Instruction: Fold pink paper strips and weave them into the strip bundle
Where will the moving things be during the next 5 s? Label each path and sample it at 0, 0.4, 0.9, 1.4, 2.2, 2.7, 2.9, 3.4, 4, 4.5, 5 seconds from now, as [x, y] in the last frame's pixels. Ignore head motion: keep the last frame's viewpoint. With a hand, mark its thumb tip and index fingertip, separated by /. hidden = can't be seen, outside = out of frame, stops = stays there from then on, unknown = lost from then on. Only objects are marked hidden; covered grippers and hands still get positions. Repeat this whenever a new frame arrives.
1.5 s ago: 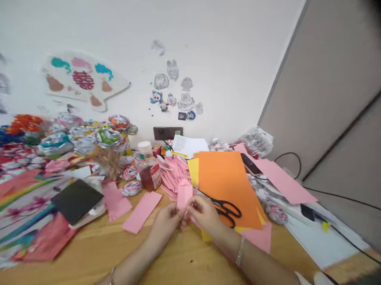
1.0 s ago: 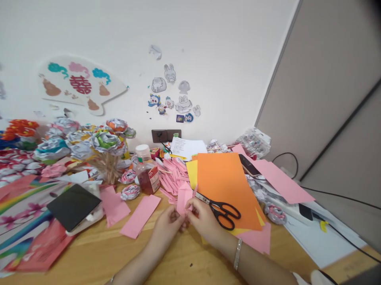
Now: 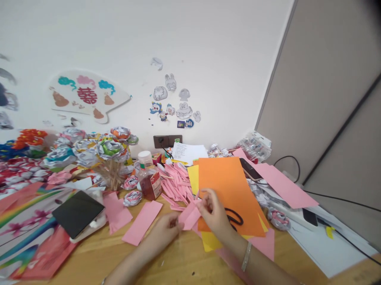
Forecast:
folded pink paper strip: [190, 215] [188, 216] [187, 211] [185, 214] [188, 220] [189, 223] [189, 224] [188, 219] [191, 224] [192, 225] [191, 220]
left hand: [188, 222]/[185, 229] [182, 211]/[180, 220] [180, 208]/[181, 206] [179, 204]/[179, 212] [185, 214]/[183, 219] [188, 218]/[186, 224] [187, 217]/[184, 224] [185, 217]/[183, 222] [188, 218]/[183, 225] [185, 215]/[184, 225] [184, 213]/[182, 221]
right hand: [199, 204]/[200, 193] [197, 209]/[194, 210] [198, 204]/[195, 202] [199, 207]/[193, 210] [194, 212]/[193, 216] [193, 215]/[193, 218] [194, 216]/[193, 219] [194, 215]/[193, 216] [190, 219]/[192, 222] [192, 218]/[193, 223] [201, 212]/[192, 213]

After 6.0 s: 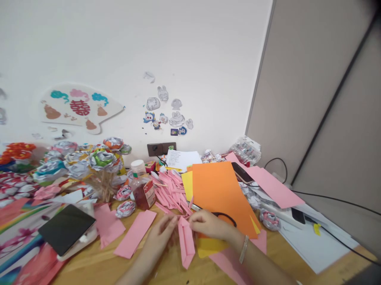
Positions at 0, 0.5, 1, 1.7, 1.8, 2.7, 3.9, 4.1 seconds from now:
folded pink paper strip: [186, 241] [182, 220] [184, 219] [181, 217] [181, 217] [180, 216] [182, 223] [182, 224]
left hand: [180, 219]/[182, 224] [175, 214]/[171, 220] [178, 217]/[179, 228] [175, 215]/[176, 208] [175, 216]/[177, 208] [171, 216]/[177, 209] [179, 220]/[180, 226] [180, 220]/[180, 226]
right hand: [192, 226]/[196, 234] [188, 216]/[187, 219] [192, 211]/[190, 213] [191, 211]/[189, 210] [191, 212]/[189, 211] [193, 215]/[186, 209] [186, 220]/[185, 224] [185, 221]/[184, 224]

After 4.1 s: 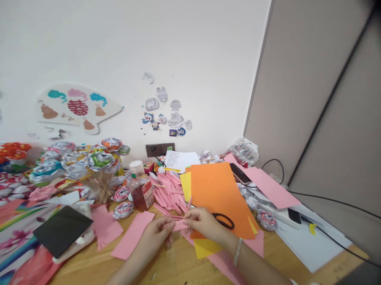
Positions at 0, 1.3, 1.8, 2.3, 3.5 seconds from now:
folded pink paper strip: [180, 225] [179, 223] [178, 226] [176, 221] [170, 223]
left hand: [178, 221]/[178, 227] [176, 224]/[177, 222] [178, 226]/[177, 227] [175, 218]/[173, 221] [163, 211]/[161, 221]
right hand: [183, 222]/[182, 225] [182, 223]/[178, 221] [182, 227]/[178, 226] [180, 224]/[179, 221] [179, 229]/[188, 244]

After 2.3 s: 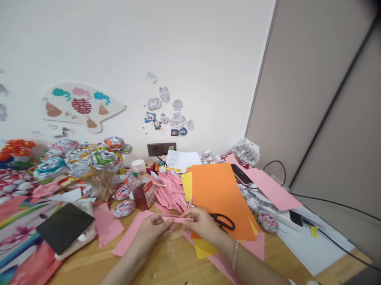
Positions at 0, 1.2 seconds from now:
left hand: [176, 217]/[174, 220] [164, 210]/[162, 220]
right hand: [181, 223]/[180, 221] [180, 229]/[188, 243]

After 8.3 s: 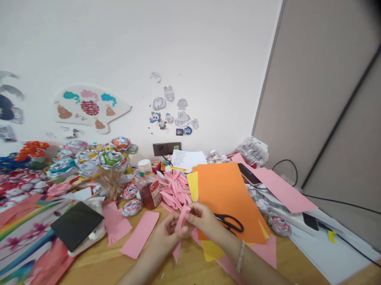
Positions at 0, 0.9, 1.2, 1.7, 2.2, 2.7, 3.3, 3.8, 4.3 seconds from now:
pink paper rectangle: [179, 230] [181, 238] [179, 236] [180, 234] [180, 237] [180, 238] [182, 241] [182, 239] [185, 229]
left hand: [188, 226]/[187, 222] [194, 246]/[194, 242] [188, 224]/[189, 236] [189, 223]/[190, 237] [189, 223]/[190, 237] [190, 223]/[192, 239] [193, 230]/[193, 240] [194, 237]/[192, 243] [192, 236]/[189, 242]
right hand: [185, 215]/[184, 215] [191, 248]/[185, 247] [187, 221]/[186, 218] [185, 217]/[185, 214] [185, 217]/[186, 217] [186, 216]/[188, 217] [185, 219]/[188, 220] [185, 219]/[188, 220] [190, 210]/[192, 212]

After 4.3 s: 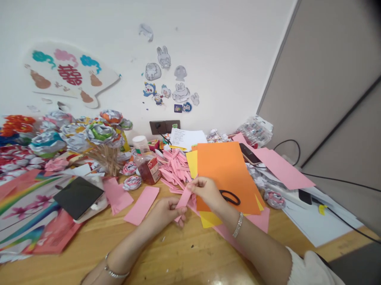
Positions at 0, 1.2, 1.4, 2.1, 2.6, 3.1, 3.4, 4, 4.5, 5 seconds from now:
pink paper rectangle: [183, 202] [178, 210] [176, 205] [177, 208] [175, 199] [176, 202] [177, 206] [180, 212] stops
left hand: [190, 208]/[187, 213] [189, 202]/[186, 210] [187, 199]/[185, 207] [186, 196]/[185, 200] unknown
right hand: [187, 185]/[190, 187] [182, 192]/[185, 193] [182, 191]/[186, 196] [185, 188]/[183, 195] [185, 188]/[184, 198] [184, 189]/[183, 201] [184, 191]/[182, 201] [182, 195]/[184, 196] stops

